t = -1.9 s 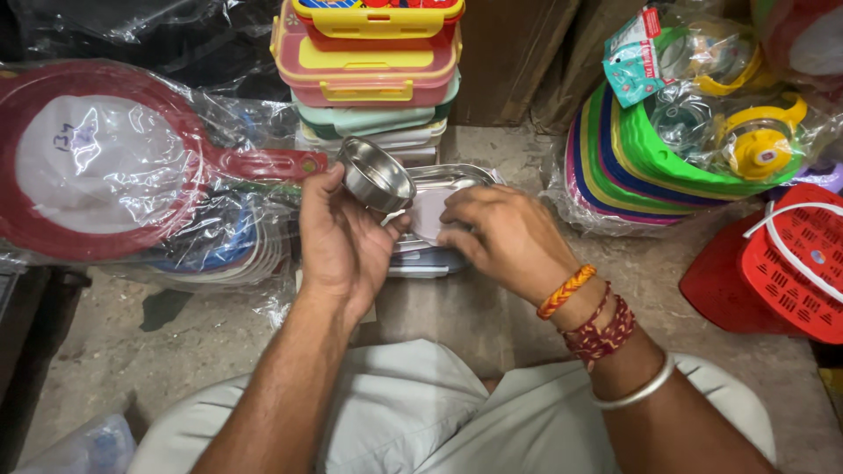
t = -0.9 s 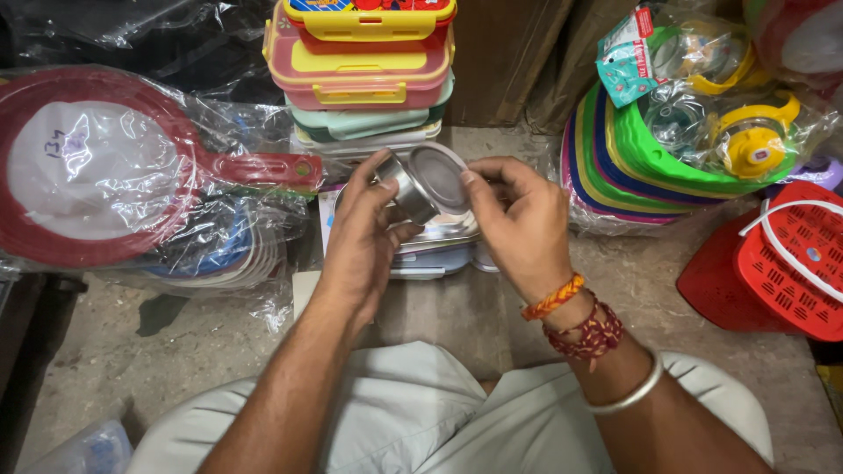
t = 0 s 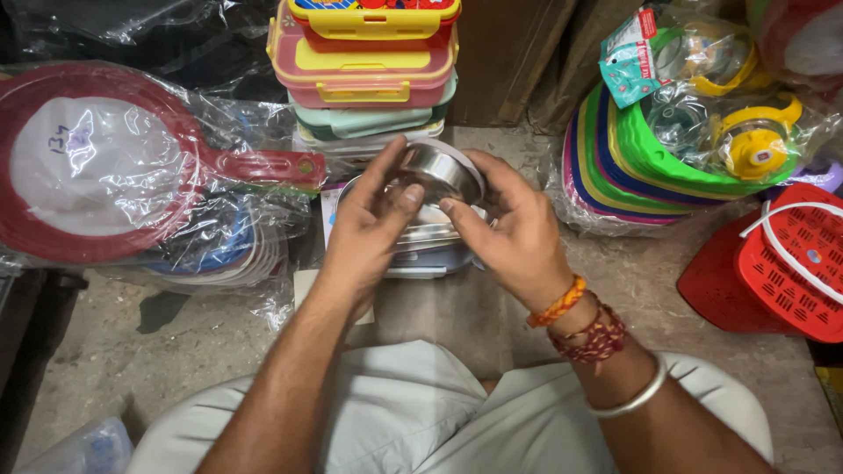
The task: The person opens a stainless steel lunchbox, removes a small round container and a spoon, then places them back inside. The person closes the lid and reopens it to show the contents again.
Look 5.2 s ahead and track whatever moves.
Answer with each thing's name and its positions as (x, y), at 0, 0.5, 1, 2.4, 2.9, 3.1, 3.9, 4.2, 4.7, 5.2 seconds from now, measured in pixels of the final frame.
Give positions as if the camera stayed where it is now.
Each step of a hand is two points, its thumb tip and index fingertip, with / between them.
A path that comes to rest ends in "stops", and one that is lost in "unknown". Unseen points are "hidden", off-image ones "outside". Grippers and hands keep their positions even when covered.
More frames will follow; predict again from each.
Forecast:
small round steel container: (433, 182) (441, 190) (442, 195) (452, 204) (449, 204) (450, 202) (440, 190) (437, 179) (450, 201) (446, 194)
small round pale lilac lid: (445, 158) (443, 157) (442, 165) (448, 181) (448, 186) (447, 183) (440, 167) (437, 151) (447, 184) (447, 173)
left hand: (422, 188)/(405, 135) (432, 210)/(413, 160) (423, 201)/(428, 166) (436, 226)/(436, 173) (440, 221)/(435, 173) (442, 222)/(436, 174) (426, 209)/(417, 160) (426, 206)/(417, 155) (435, 220)/(435, 169) (437, 216)/(421, 169)
right hand: (449, 207)/(463, 159) (452, 209)/(453, 157) (453, 213)/(452, 164) (451, 223)/(449, 165) (447, 227)/(446, 175) (455, 222)/(447, 169) (464, 207)/(466, 167) (459, 201)/(460, 153) (453, 219)/(452, 172) (465, 211)/(461, 158)

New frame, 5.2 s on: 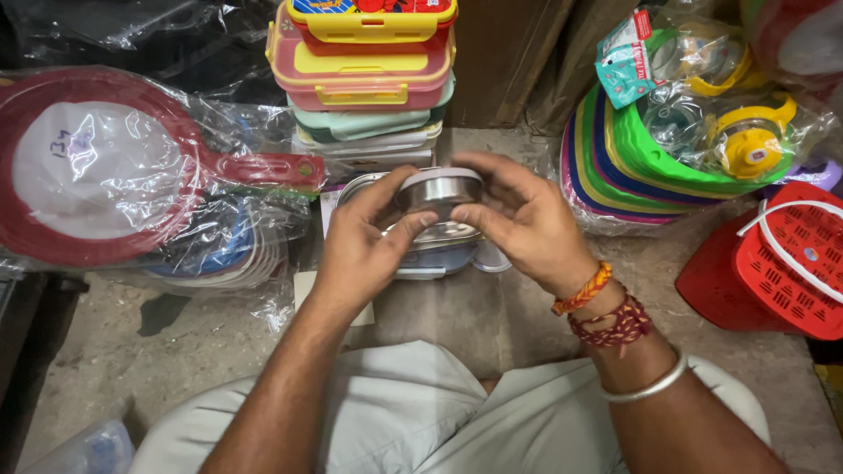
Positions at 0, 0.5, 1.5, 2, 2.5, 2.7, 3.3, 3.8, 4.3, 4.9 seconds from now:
small round steel container: (440, 195) (451, 183) hidden hidden hidden hidden hidden (492, 252) stops
small round pale lilac lid: (441, 174) (452, 159) hidden hidden hidden hidden hidden (492, 245) stops
small steel spoon: hidden hidden (427, 194) (427, 194) (427, 194) (431, 193) (444, 188) (452, 196) (422, 206) (418, 208)
left hand: (432, 217)/(416, 170) (430, 210)/(413, 154) (432, 224)/(411, 201) (445, 230)/(413, 197) (424, 224)/(409, 215) (417, 220)/(408, 195) (426, 207)/(435, 212) (434, 214)/(441, 217) (407, 191)/(415, 200) (397, 187)/(412, 205)
right hand: (459, 211)/(454, 160) (471, 199)/(470, 155) (505, 251)/(510, 222) (479, 186)/(474, 176) (461, 198)/(459, 199) (465, 199)/(457, 196) (440, 195)/(449, 170) (486, 171)/(480, 180) (442, 222)/(439, 226) (447, 219)/(439, 231)

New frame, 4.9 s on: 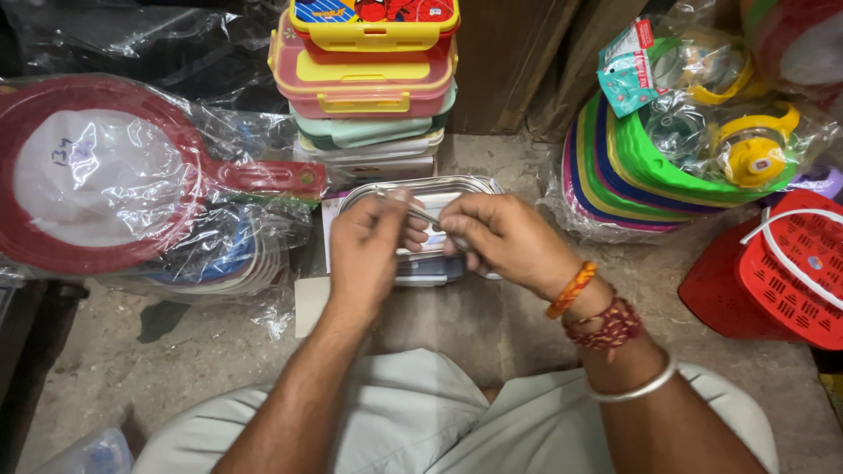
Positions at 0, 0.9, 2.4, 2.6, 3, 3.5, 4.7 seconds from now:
small steel spoon: (424, 215) (453, 215) (432, 194) (436, 194) (438, 188) stops
left hand: (404, 194)/(419, 212) (431, 212)/(429, 231) (382, 185)/(402, 197) (397, 196)/(402, 175) (386, 183)/(406, 181) (377, 184)/(386, 172) (374, 180)/(385, 200)
right hand: (453, 225)/(445, 238) (457, 187)/(448, 204) (483, 193)/(475, 197) (490, 185)/(481, 184) (491, 183)/(481, 182) (490, 187)/(478, 178) (489, 185)/(479, 171)

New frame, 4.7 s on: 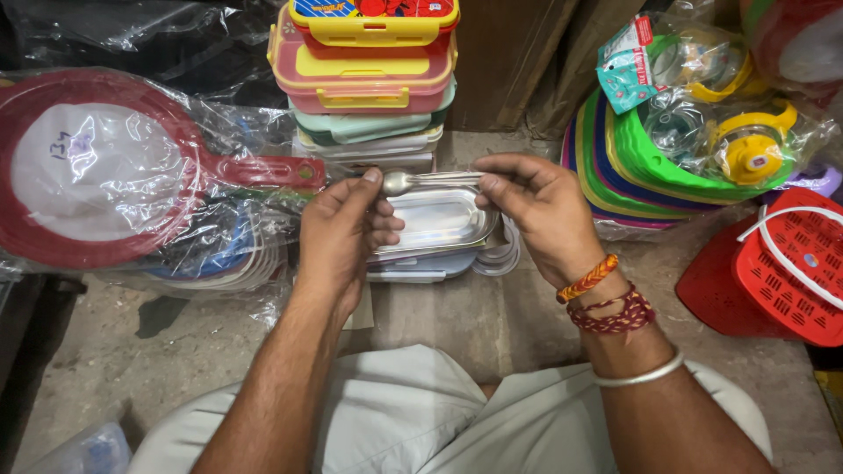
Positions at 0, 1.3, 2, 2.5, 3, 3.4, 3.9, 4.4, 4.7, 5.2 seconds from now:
small steel spoon: (435, 179) (436, 183) (430, 185) (434, 193) (466, 192) (555, 145) (502, 184) hidden hidden hidden
oval stainless steel lunchbox tray: (420, 215) (420, 215) (420, 215) (420, 215) (420, 215) (417, 212) (409, 177) (422, 177) (451, 164) (454, 196)
left hand: (372, 176)/(382, 196) (377, 180)/(382, 180) (403, 192)/(400, 185) (403, 187)/(412, 193) (411, 184)/(412, 180) (435, 261)/(427, 233) (419, 230)/(422, 215) (418, 242)/(430, 214) (415, 241)/(430, 199) (339, 168)/(413, 169)
right hand: (488, 182)/(478, 167) (487, 176)/(477, 172) (484, 181)/(473, 182) (474, 178)/(469, 182) (459, 194)/(445, 194) (546, 142)/(547, 146) (494, 194)/(507, 178) (518, 159)/(508, 166) (521, 167)/(521, 142) (521, 162)/(520, 139)

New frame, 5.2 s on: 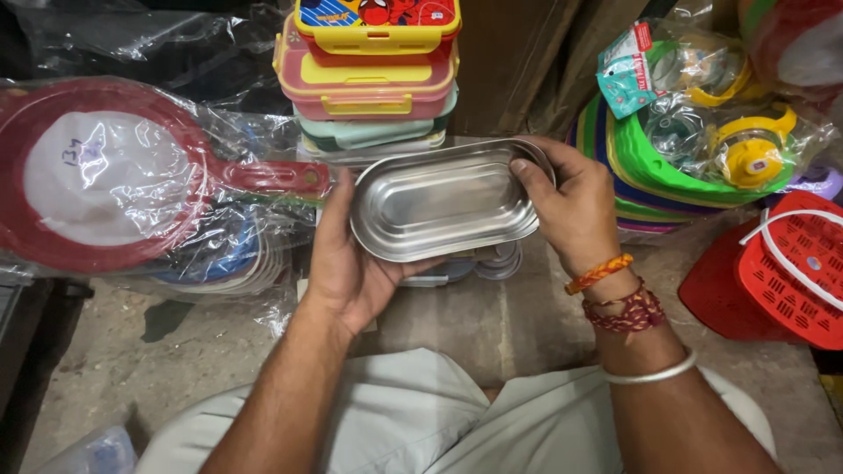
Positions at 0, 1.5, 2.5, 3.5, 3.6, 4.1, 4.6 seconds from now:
oval stainless steel lunchbox tray: (452, 199) (397, 143) (425, 172) (412, 170) (406, 166) (455, 179) (447, 197)
left hand: (339, 172)/(411, 173) (361, 174)/(422, 174) (354, 178)/(391, 163) (359, 189)/(429, 185) (337, 181)/(422, 179) (379, 192)/(428, 188) (366, 183)/(422, 179)
right hand: (518, 165)/(517, 143) (444, 255)/(427, 238) (453, 222)/(442, 205) (394, 273)/(399, 249) (392, 285)/(392, 256) (403, 277)/(402, 255) (399, 299)/(420, 208)

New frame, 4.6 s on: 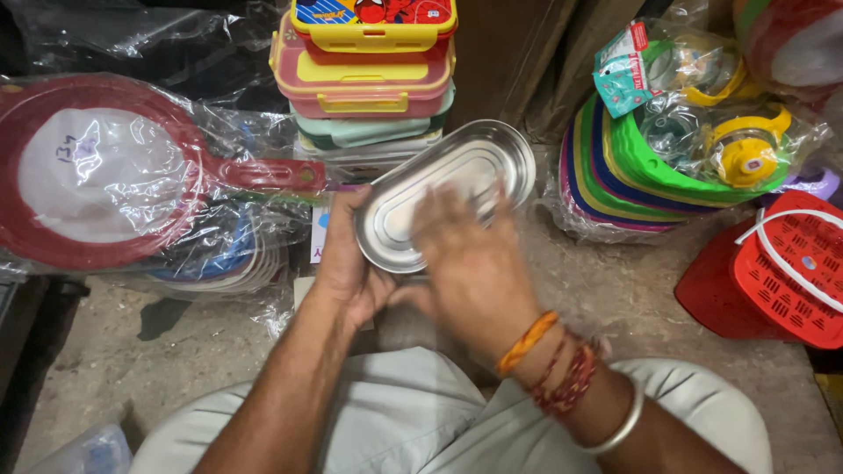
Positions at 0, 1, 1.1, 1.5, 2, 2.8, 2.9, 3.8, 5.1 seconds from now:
oval stainless steel lunchbox tray: (445, 196) (453, 198) (452, 188) (459, 197) (459, 198) (416, 176) (412, 154) (407, 210) (428, 234)
left hand: (365, 182)/(420, 178) (364, 180)/(419, 182) (367, 180)/(407, 178) (386, 200)/(396, 181) (388, 191)/(391, 185) (349, 173)/(346, 143) (381, 187)/(368, 147) (415, 222)/(419, 193) (439, 242)/(447, 194)
right hand: (397, 297)/(419, 207) (445, 254)/(423, 230) (457, 254)/(434, 238) (450, 268)/(434, 254) (450, 266)/(431, 253) (472, 224)/(463, 218) (443, 238)/(441, 228) (374, 331)/(391, 232) (482, 186)/(466, 146)

